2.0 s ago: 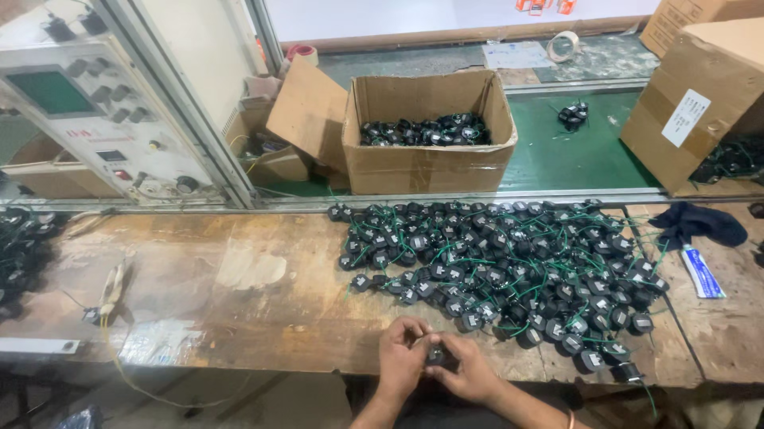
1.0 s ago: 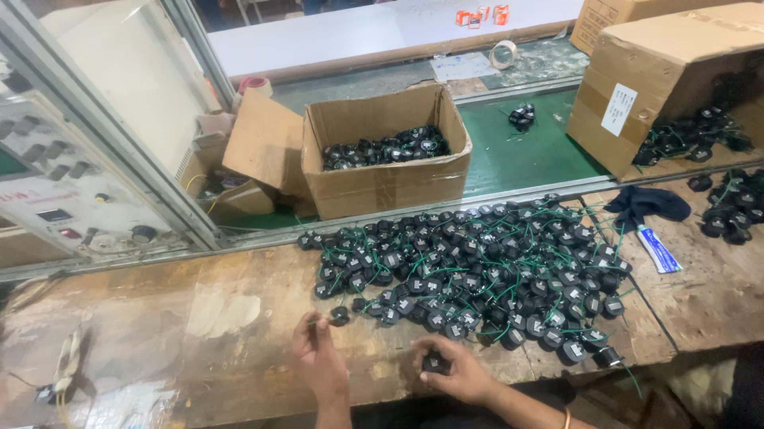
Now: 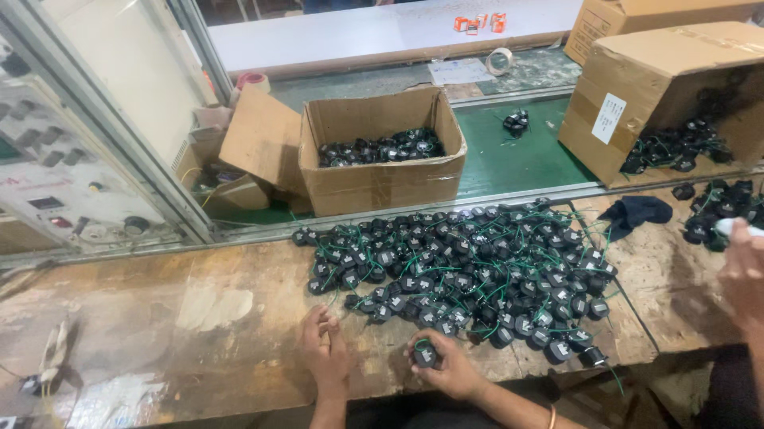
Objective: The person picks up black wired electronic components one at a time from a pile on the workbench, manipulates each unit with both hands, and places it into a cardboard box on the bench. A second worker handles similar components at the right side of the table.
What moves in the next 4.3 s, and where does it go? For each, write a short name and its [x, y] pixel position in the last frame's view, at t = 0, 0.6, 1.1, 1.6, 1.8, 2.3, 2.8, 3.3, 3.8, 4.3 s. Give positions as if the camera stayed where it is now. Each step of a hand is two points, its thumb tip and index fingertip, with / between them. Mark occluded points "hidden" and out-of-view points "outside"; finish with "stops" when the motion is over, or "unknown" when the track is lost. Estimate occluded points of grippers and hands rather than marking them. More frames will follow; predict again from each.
black round component with green wire: [424, 354] [415, 370] hidden hidden hidden hidden hidden hidden hidden hidden
black round component with green wire: [352, 303] [332, 318] [418, 365] [401, 367] [402, 366] [390, 143] hidden hidden hidden hidden
black round component with green wire: [366, 306] [366, 306] [366, 306] [366, 306] [366, 306] [366, 306] [341, 325] [329, 332] [402, 366] [407, 364]
left hand: [339, 315]/[329, 303] [327, 316]/[322, 308] [418, 345]/[415, 335] [409, 356]/[396, 356] [405, 372]/[397, 360] [342, 313]/[336, 293] [334, 320]/[330, 310] [316, 329]/[305, 316] [386, 357]/[389, 351] [356, 334]/[347, 320]
right hand: [413, 371]/[409, 349] [404, 375]/[395, 367] [402, 386]/[396, 354] [392, 381]/[388, 359] [396, 386]/[393, 361] [380, 134]/[386, 116] [376, 282]/[368, 269] [405, 378]/[397, 348] [397, 384]/[383, 361] [397, 387]/[386, 364]

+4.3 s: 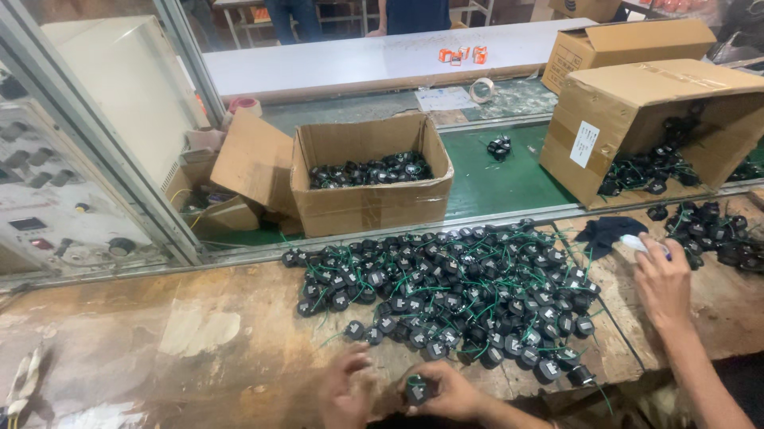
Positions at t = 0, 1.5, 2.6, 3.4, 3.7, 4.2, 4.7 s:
black round component with green wire: [355, 330] [404, 395] [416, 400] hidden hidden hidden hidden
black round component with green wire: [372, 336] [372, 336] [354, 353] [415, 394] [417, 369] hidden hidden
black round component with green wire: hidden hidden [376, 337] [376, 337] [376, 337] [376, 337] [370, 353]
left hand: [365, 358]/[356, 344] [402, 385]/[387, 386] [350, 334]/[348, 324] [411, 398]/[400, 391] [370, 374]/[365, 371] [382, 368]/[371, 341] [364, 351]/[363, 341]
right hand: [408, 414]/[396, 389] [404, 410]/[401, 379] [406, 412]/[401, 392] [404, 409]/[400, 375] [410, 391]/[408, 358] [376, 145]/[378, 130] [399, 401]/[391, 393]

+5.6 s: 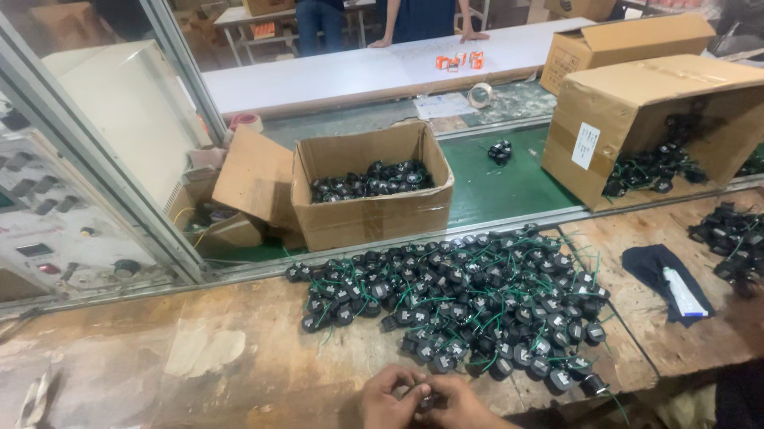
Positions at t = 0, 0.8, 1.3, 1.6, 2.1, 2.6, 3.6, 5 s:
black round component with green wire: hidden hidden [356, 379] [356, 379] [356, 379] [360, 384] [420, 399] [424, 396]
black round component with green wire: hidden hidden hidden hidden hidden [340, 357] [340, 357] [309, 388]
black round component with green wire: [294, 274] [294, 274] [298, 279] [327, 279] hidden hidden hidden hidden
left hand: [433, 382]/[420, 377] [357, 326]/[347, 309] [316, 280]/[296, 266] [350, 280]/[337, 257] [341, 324]/[329, 302] [364, 394]/[354, 382] [413, 388]/[418, 378] [320, 372]/[318, 361]
right hand: [415, 415]/[411, 391] [411, 423]/[397, 402] [406, 426]/[394, 404] [408, 425]/[395, 404] [405, 426]/[394, 403] [408, 414]/[397, 389] [413, 415]/[407, 384] [406, 409]/[400, 399]

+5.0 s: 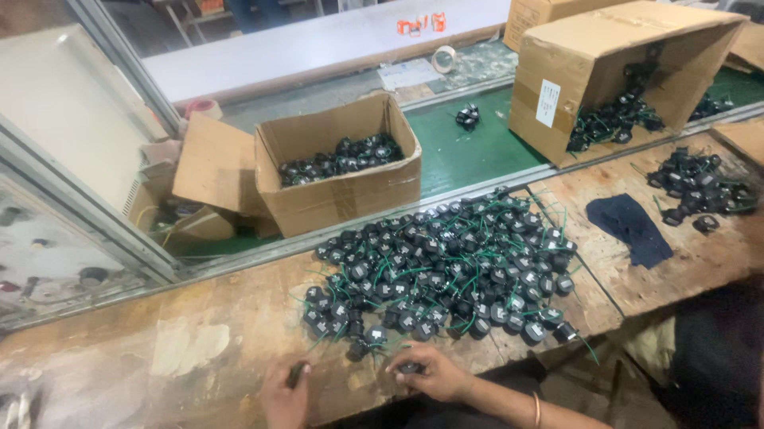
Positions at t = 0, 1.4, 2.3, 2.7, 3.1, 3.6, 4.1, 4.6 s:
black round component with green wire: [296, 374] [430, 392] [436, 380] [435, 393] [441, 363] [442, 362] [438, 375] [367, 138]
black round component with green wire: [320, 329] [320, 329] [415, 377] [410, 395] [418, 357] [423, 351] [417, 367] [349, 146]
black round component with green wire: hidden hidden [330, 340] [330, 340] [331, 349] [412, 374] [404, 384] [354, 160]
left hand: [307, 357]/[304, 347] [317, 347]/[295, 336] [401, 355]/[408, 346] [400, 377]/[387, 361] [338, 349]/[333, 343] [393, 360]/[394, 352] [400, 373]/[383, 371] [331, 350]/[321, 332]
right hand: [395, 381]/[389, 373] [407, 421]/[411, 398] [411, 398]/[410, 351] [412, 412]/[407, 376] [426, 375]/[408, 353] [428, 372]/[410, 338] [411, 393]/[403, 366] [343, 139]/[353, 121]

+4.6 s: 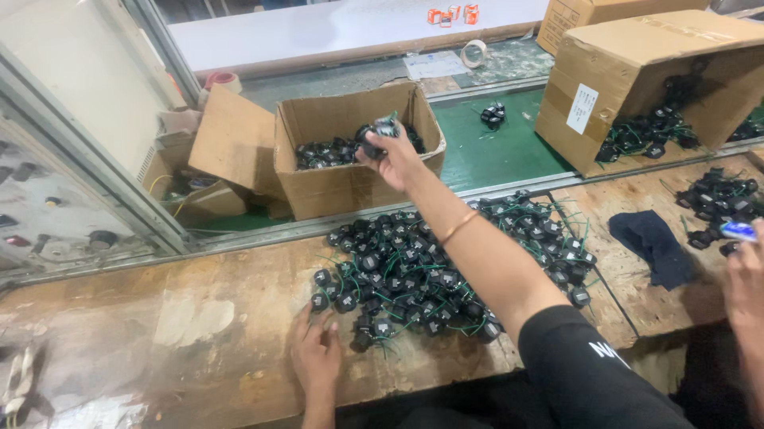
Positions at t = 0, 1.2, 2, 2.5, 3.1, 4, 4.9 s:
black round component with green wire: [319, 303] [411, 350] [414, 370] hidden hidden hidden hidden
black round component with green wire: [361, 341] hidden [357, 346] [418, 352] [419, 351] [417, 358] hidden
black round component with green wire: [381, 328] [381, 328] [381, 328] [381, 328] [381, 328] [381, 328] [410, 362]
left hand: [331, 328]/[323, 310] [406, 359]/[400, 351] [365, 347]/[362, 326] [405, 353]/[410, 346] [396, 357]/[402, 345] [369, 342]/[365, 335] [401, 342]/[402, 331]
right hand: [362, 128]/[373, 111] [399, 370]/[395, 354] [405, 381]/[397, 366] [406, 377]/[402, 330] [413, 371]/[407, 351] [403, 372]/[395, 352] [405, 387]/[396, 346]

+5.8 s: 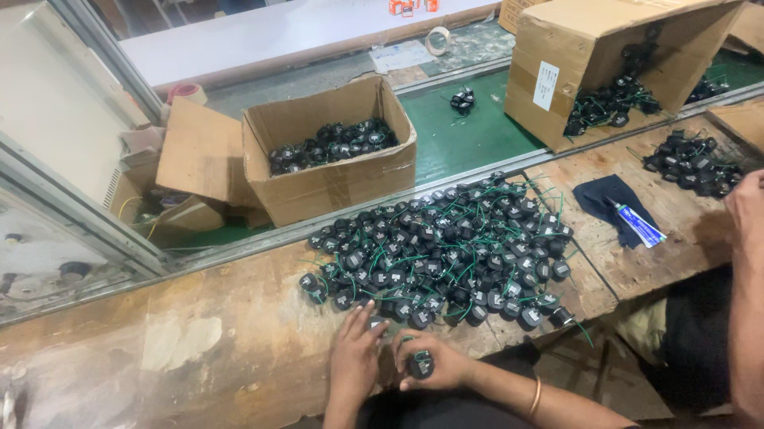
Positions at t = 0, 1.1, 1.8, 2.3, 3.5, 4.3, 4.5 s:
black round component with green wire: [420, 365] [420, 349] [417, 251] hidden hidden hidden hidden
black round component with green wire: [376, 324] [397, 344] [394, 255] hidden hidden hidden hidden
black round component with green wire: hidden [356, 311] [356, 311] [355, 333] [409, 357] [410, 355] [415, 354]
left hand: [372, 341]/[378, 322] [393, 348]/[385, 342] [358, 343]/[345, 322] [364, 336]/[352, 323] [386, 362]/[392, 343] [380, 344]/[384, 335] [407, 357]/[401, 350]
right hand: [403, 392]/[405, 372] [396, 362]/[393, 333] [394, 277]/[387, 249] [345, 186]/[339, 176] [403, 376]/[392, 358] [408, 375]/[395, 351] [407, 378]/[397, 354]

